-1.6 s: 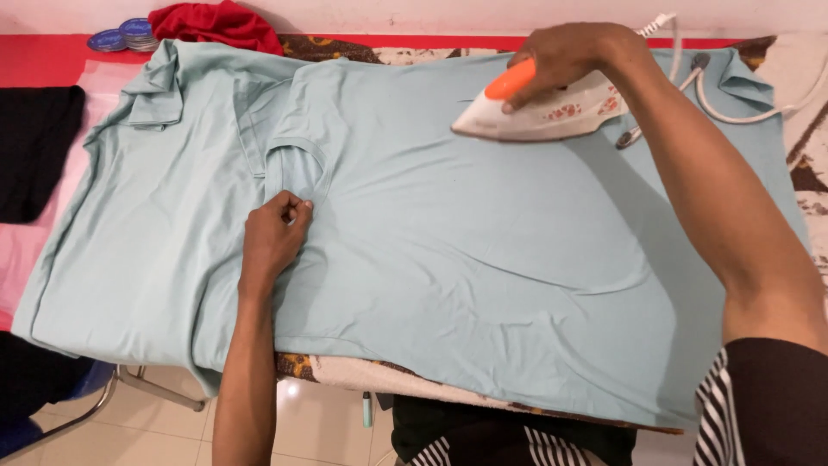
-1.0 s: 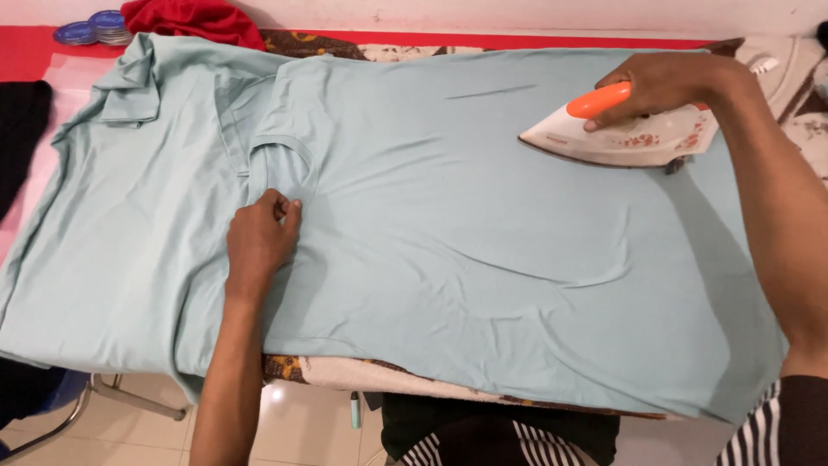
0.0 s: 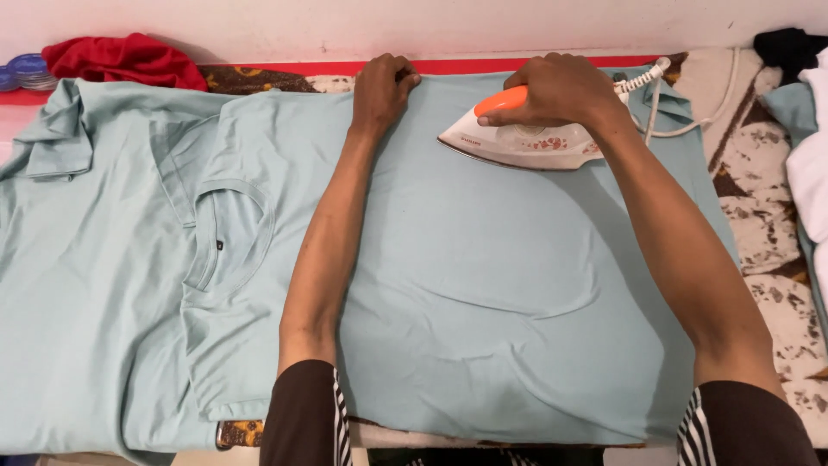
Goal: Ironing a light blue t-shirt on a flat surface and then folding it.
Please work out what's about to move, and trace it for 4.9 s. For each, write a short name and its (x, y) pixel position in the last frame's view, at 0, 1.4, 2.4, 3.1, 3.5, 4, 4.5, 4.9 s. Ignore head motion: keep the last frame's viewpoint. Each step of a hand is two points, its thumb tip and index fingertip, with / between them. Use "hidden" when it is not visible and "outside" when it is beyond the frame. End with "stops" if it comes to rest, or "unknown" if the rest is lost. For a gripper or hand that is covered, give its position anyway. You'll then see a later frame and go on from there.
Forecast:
white iron with orange handle: (524, 133) (560, 119) (681, 124) (584, 268) (603, 223) (601, 256) (589, 273) (609, 329)
left hand: (418, 74)/(415, 82) (418, 77)/(417, 79) (418, 77)/(416, 81) (417, 76)/(414, 83) (411, 145)/(419, 112) (507, 438)/(512, 401) (506, 439)/(503, 439) (517, 453)/(511, 446)
right hand: (479, 117)/(542, 109) (521, 100)/(567, 100) (649, 87)/(691, 102) (561, 281)/(593, 266) (569, 223)/(601, 212) (565, 249)/(583, 235) (558, 278)/(573, 263) (578, 343)/(591, 312)

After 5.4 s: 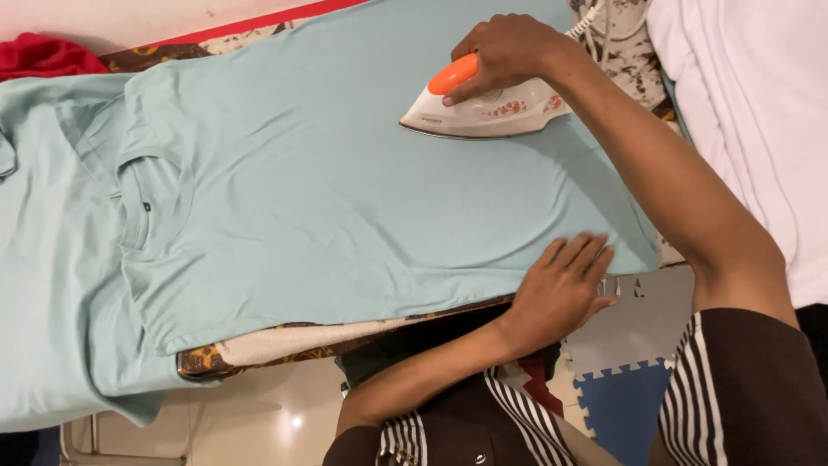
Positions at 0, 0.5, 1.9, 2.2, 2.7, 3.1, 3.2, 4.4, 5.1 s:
white iron with orange handle: (481, 105) (516, 148) (555, 151) (548, 147) (551, 192) (563, 216) (558, 208) (453, 251) (384, 207)
left hand: (608, 300)/(605, 248) (611, 290)/(646, 270) (502, 309)/(501, 282) (580, 287)/(594, 268) (566, 306)/(597, 296) (442, 310)/(434, 290) (427, 309)/(420, 294) (270, 319)/(257, 309) (142, 336)/(138, 333)
right hand: (447, 104)/(493, 72) (485, 158)/(511, 128) (519, 138)/(577, 135) (513, 139)/(568, 130) (526, 203)/(550, 187) (529, 208)/(576, 211) (520, 193)/(574, 200) (433, 264)/(469, 241) (346, 209)/(379, 190)

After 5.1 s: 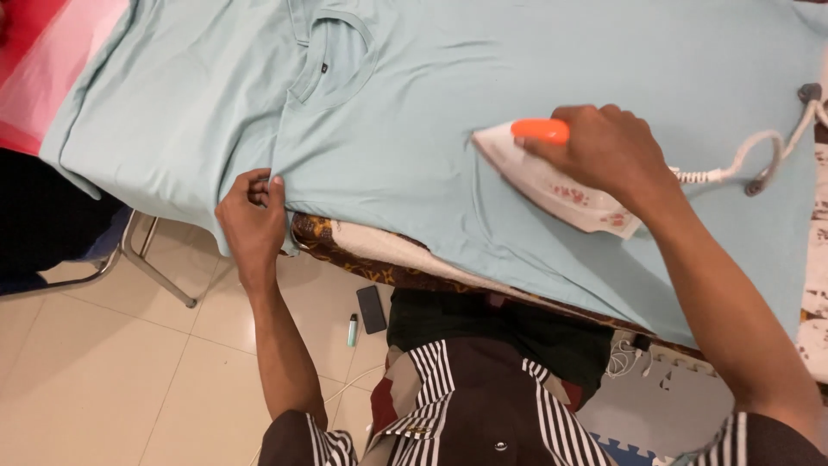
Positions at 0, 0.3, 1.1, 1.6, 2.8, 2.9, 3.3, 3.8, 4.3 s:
white iron with orange handle: (554, 175) (527, 167) (449, 113) (374, 143) (412, 136) (438, 106) (473, 210) (516, 209) (506, 155)
left hand: (274, 179)/(270, 175) (274, 185)/(275, 180) (270, 175)/(277, 182) (283, 185)/(275, 210) (268, 198)/(286, 219) (267, 200)/(285, 220) (267, 198)/(285, 218) (268, 198)/(276, 211) (423, 252)/(431, 244)
right hand: (521, 158)/(552, 157) (490, 161)/(516, 152) (409, 105)/(451, 100) (334, 143)/(379, 118) (380, 142)/(393, 122) (395, 98)/(420, 85) (453, 214)/(462, 200) (500, 219)/(504, 202) (474, 136)/(503, 133)

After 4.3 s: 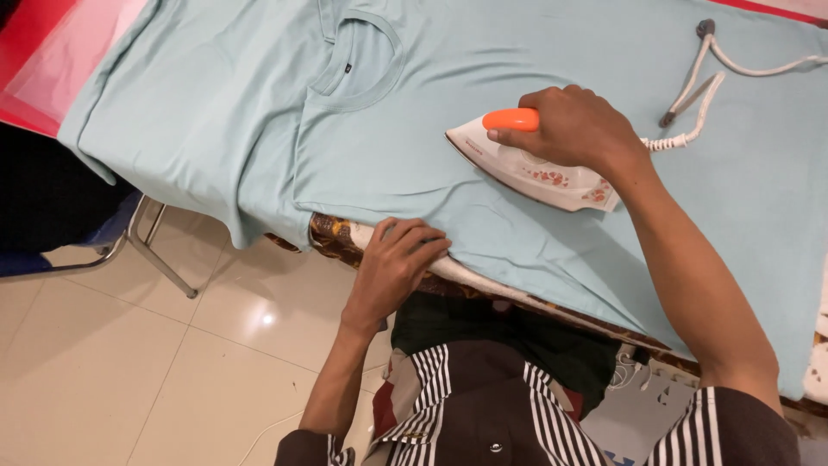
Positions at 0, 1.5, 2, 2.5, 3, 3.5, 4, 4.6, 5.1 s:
white iron with orange handle: (530, 160) (479, 214) (512, 218) (531, 144) (514, 175) (506, 192) (571, 172) (580, 179) (612, 237)
left hand: (441, 252)/(450, 245) (422, 293)/(435, 279) (401, 266)/(408, 263) (512, 280)/(516, 252) (494, 286)/(510, 278) (504, 299)/(515, 281) (541, 306)/(552, 287) (571, 319)/(578, 316) (554, 390)/(544, 377)
right hand: (500, 140)/(527, 138) (459, 224)/(463, 205) (501, 235)/(503, 209) (497, 135)/(541, 132) (486, 175)/(526, 163) (485, 202)/(483, 180) (539, 167)/(580, 166) (545, 170)/(580, 170) (588, 235)/(628, 236)

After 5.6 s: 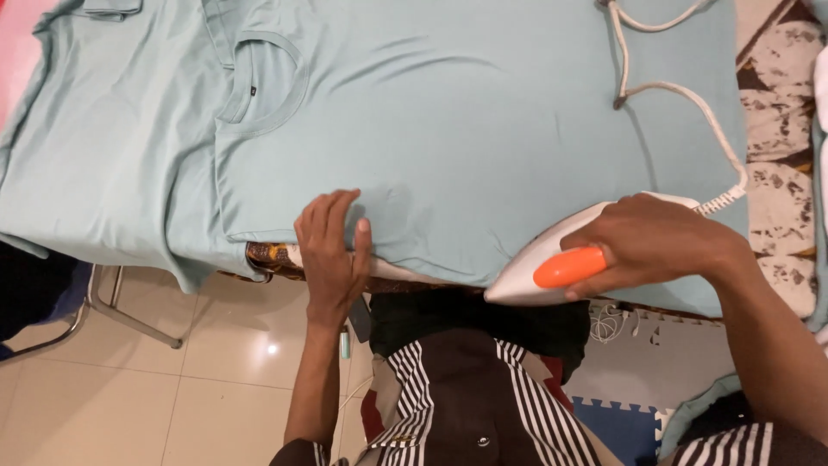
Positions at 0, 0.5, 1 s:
white iron with orange handle: (576, 263) (612, 138) (534, 99)
left hand: (359, 221)/(357, 199) (359, 206)/(329, 170) (303, 96)/(288, 85)
right hand: (566, 294)/(592, 268) (579, 119)/(634, 125) (503, 88)/(547, 79)

